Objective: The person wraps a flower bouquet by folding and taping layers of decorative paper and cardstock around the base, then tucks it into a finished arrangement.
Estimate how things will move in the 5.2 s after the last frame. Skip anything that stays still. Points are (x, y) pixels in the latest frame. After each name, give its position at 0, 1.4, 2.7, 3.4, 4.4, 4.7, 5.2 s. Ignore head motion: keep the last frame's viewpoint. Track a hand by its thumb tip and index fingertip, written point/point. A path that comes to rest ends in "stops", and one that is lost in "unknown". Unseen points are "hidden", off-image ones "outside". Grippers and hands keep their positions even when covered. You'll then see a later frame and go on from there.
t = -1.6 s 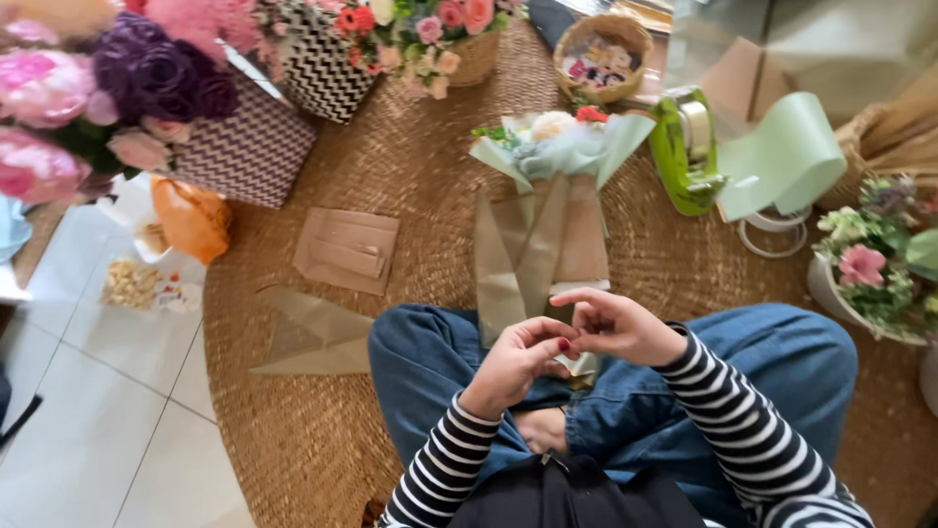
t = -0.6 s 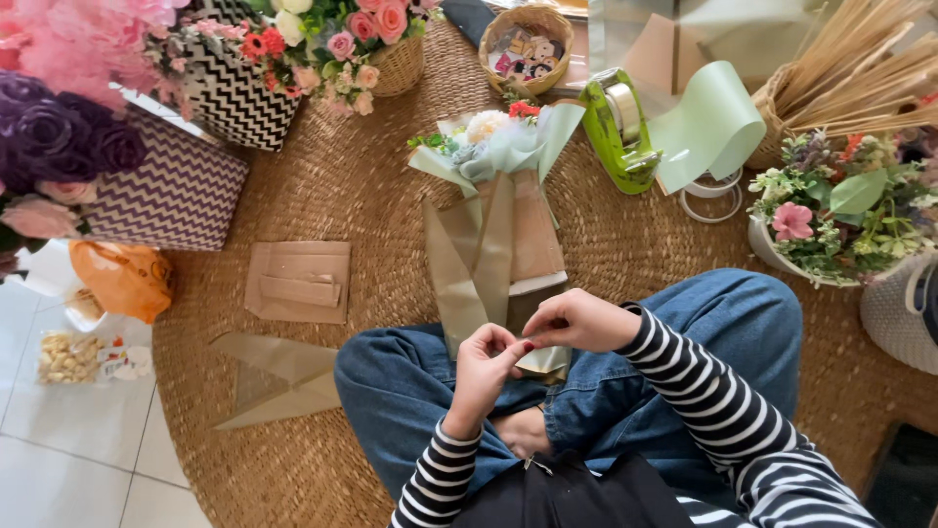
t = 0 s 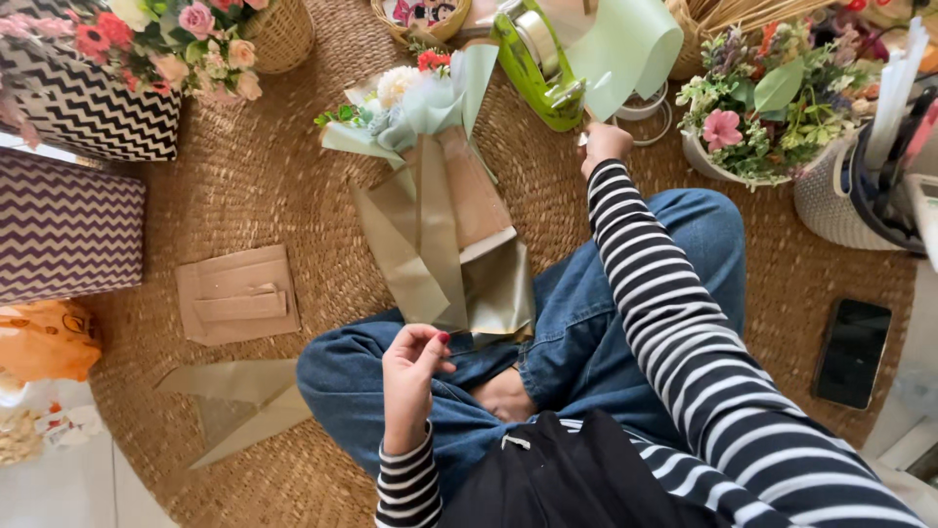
olive translucent wrapping paper sheet: (416, 242) (416, 242) (416, 242) (398, 243) (395, 278) (457, 307) (471, 356)
left hand: (444, 343)/(440, 346) (437, 340)/(437, 346) (425, 350)/(426, 355) (382, 258)/(378, 257) (432, 284)/(363, 255) (459, 304)/(461, 308) (452, 303)/(455, 317)
right hand: (585, 127)/(587, 125) (576, 135)/(577, 130) (530, 131)/(546, 137) (463, 258)/(460, 226) (461, 294)/(455, 274) (478, 285)/(468, 272) (492, 308)/(490, 298)

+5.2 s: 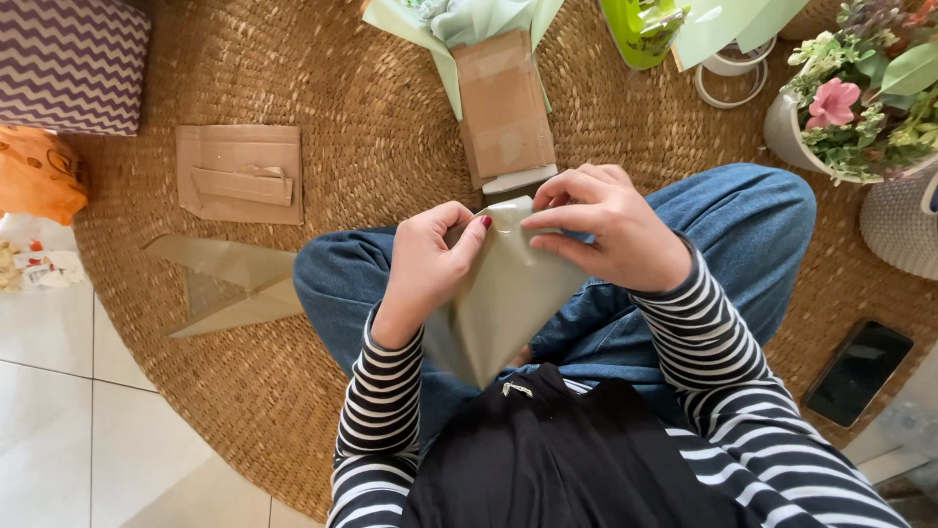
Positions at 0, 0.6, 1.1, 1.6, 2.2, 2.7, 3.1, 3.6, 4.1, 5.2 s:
olive translucent wrapping paper sheet: (495, 290) (500, 304) (450, 229) (448, 224) (466, 229) (499, 261) (517, 282) (517, 289) (521, 291) (530, 293)
left hand: (483, 229)/(483, 246) (494, 239)/(499, 240) (489, 254)/(502, 240) (503, 259)/(516, 249) (540, 266)/(512, 188) (500, 247)/(495, 239) (502, 258)/(494, 248) (506, 261)/(502, 254) (513, 262)/(515, 258) (509, 265)/(504, 264)
right hand: (530, 244)/(531, 233) (506, 251)/(512, 217) (533, 224)/(524, 207) (530, 218)/(518, 192) (550, 261)/(522, 250) (530, 258)/(537, 231) (511, 260)/(513, 231) (515, 249)/(516, 249) (525, 251)/(521, 250) (529, 256)/(525, 248)

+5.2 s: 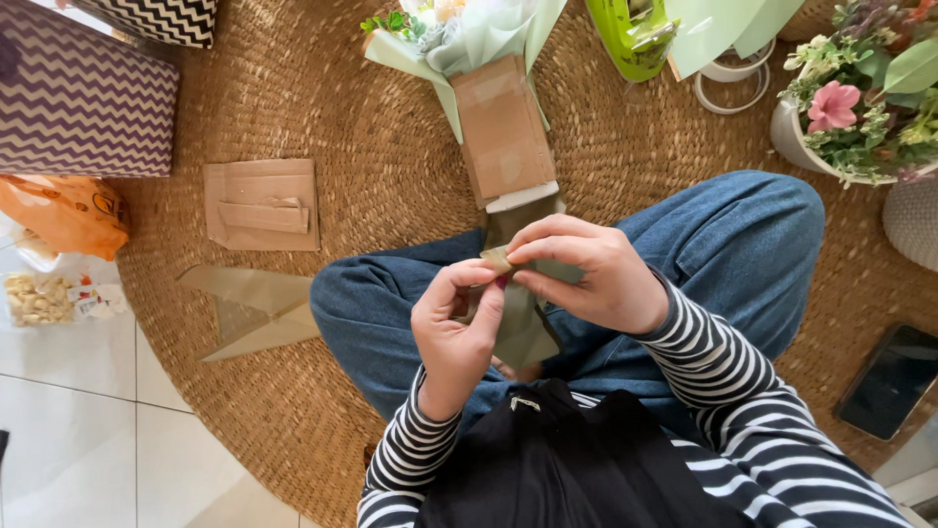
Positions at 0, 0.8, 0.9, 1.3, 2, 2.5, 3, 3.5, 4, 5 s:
olive translucent wrapping paper sheet: (519, 315) (527, 326) (527, 326) (534, 327) (532, 327) (521, 318) (527, 294) (517, 289) (501, 297) (500, 302)
left hand: (502, 287)/(497, 287) (498, 285)/(489, 291) (502, 286)/(495, 294) (511, 296)/(504, 301) (511, 297)/(502, 310) (476, 275)/(464, 287) (510, 291)/(463, 224) (478, 264)/(472, 234) (468, 262)/(475, 248) (469, 268)/(466, 261)
right hand: (519, 279)/(514, 272) (509, 282)/(503, 274) (511, 278)/(506, 274) (527, 272)/(529, 277) (538, 269)/(542, 274) (514, 281)/(514, 263) (495, 248)/(501, 230) (490, 247)/(490, 223) (496, 252)/(488, 234) (507, 255)/(505, 260)

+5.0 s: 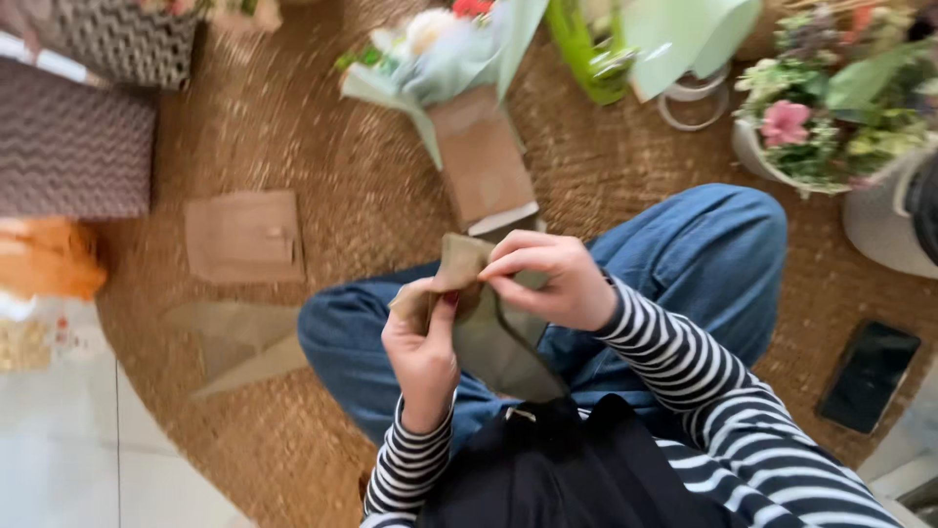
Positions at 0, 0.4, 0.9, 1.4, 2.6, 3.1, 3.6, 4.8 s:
left hand: (455, 293)/(452, 287) (450, 292)/(453, 287) (462, 300)/(453, 299) (476, 309)/(467, 317) (478, 311)/(472, 319) (477, 313)/(470, 323) (473, 306)/(466, 317) (480, 305)/(470, 319)
right hand: (491, 281)/(489, 285) (485, 283)/(480, 276) (481, 285)/(477, 269) (482, 295)/(480, 287) (489, 300)/(491, 307) (492, 296)/(494, 308) (485, 292)/(486, 296) (487, 280)/(487, 281)

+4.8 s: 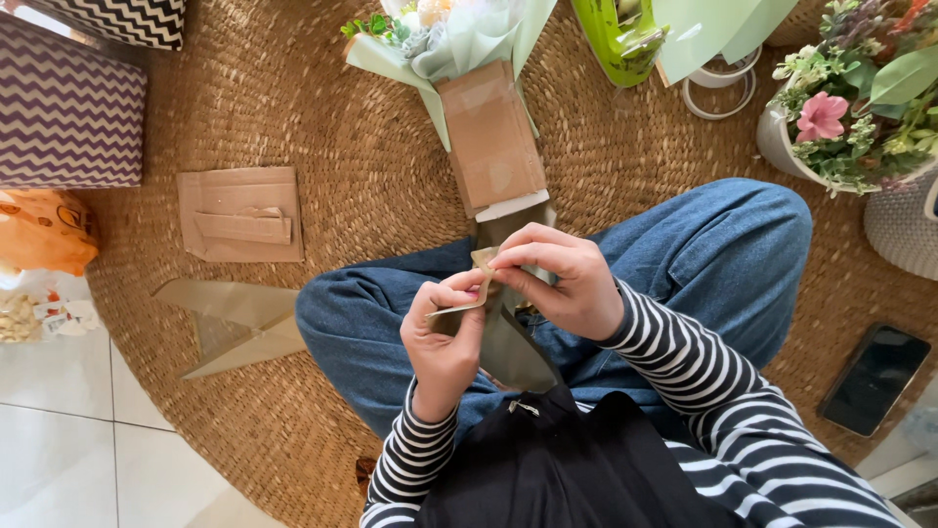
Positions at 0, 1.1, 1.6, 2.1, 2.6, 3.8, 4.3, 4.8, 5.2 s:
olive translucent wrapping paper sheet: (498, 330) (502, 324) (510, 333) (511, 335) (513, 335) (515, 342) (521, 343) stops
left hand: (488, 301)/(477, 315) (496, 299)/(480, 325) (480, 290)/(456, 313) (476, 289)/(451, 309) (488, 292)/(463, 311) (492, 300)/(462, 318) (498, 301)/(476, 326) (495, 296)/(467, 318) (496, 298)/(464, 313)
right hand: (497, 275)/(496, 277) (500, 273)/(500, 272) (506, 259)/(500, 263) (495, 286)/(493, 270) (499, 270)/(501, 274) (508, 278)/(505, 288) (505, 275)/(502, 280) (517, 265)/(515, 275) (541, 268)/(537, 280)

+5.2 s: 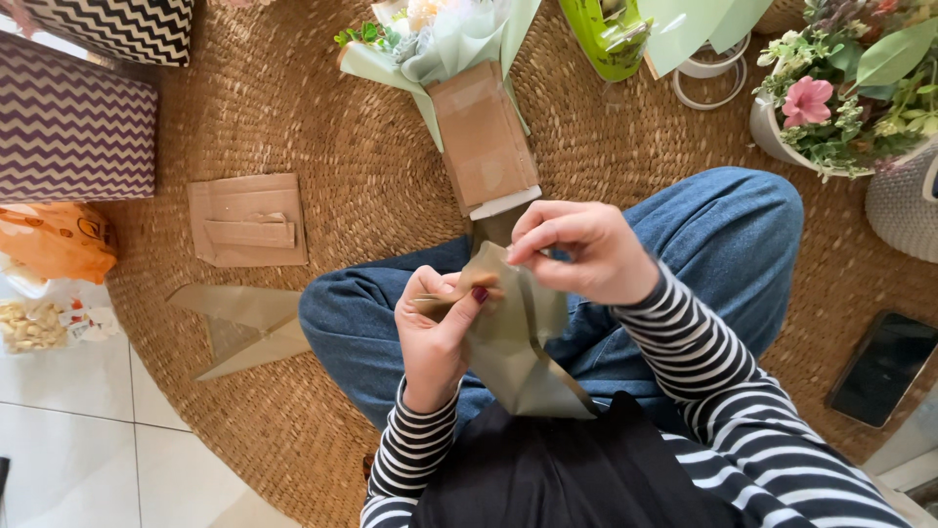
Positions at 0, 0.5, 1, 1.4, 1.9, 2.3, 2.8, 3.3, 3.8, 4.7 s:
olive translucent wrapping paper sheet: (513, 331) (509, 331) (510, 329) (492, 322) (492, 289) (489, 295) (480, 293) (377, 296) (423, 297) (434, 314)
left hand: (484, 293)/(455, 308) (473, 291)/(445, 308) (473, 290)/(446, 308) (478, 297)/(446, 310) (538, 289)/(476, 244) (488, 270)/(493, 261) (470, 271)/(483, 266) (313, 295)/(325, 287) (336, 288)/(362, 295) (349, 295)/(368, 300)
right hand: (526, 261)/(521, 273) (487, 295)/(492, 244) (502, 252)/(507, 259) (520, 253)/(524, 260) (500, 255)/(500, 250) (496, 255)/(500, 252) (519, 251)/(524, 254) (683, 21)/(674, 19) (680, 3)/(669, 6) (646, 62)/(646, 60)

